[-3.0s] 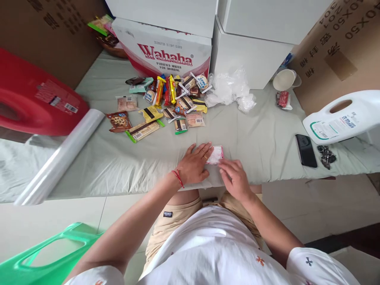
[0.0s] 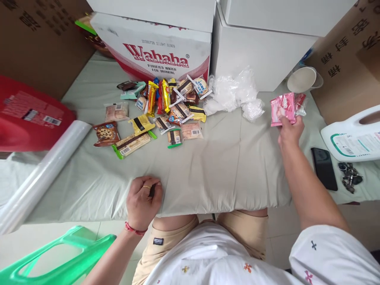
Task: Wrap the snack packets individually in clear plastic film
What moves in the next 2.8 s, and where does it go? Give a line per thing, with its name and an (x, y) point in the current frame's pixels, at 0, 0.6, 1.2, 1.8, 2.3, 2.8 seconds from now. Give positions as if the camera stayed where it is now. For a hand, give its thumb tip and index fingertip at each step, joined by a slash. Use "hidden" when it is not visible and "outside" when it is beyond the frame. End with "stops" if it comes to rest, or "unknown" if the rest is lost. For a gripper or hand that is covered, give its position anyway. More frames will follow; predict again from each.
pink snack packet: (276, 119) (221, 180) (219, 188) (333, 106) (313, 109) (313, 109)
left hand: (157, 183)/(160, 182) (224, 179)/(224, 172) (222, 184)/(210, 171) (125, 184)/(122, 181) (134, 183)/(137, 182) (140, 188)/(141, 186)

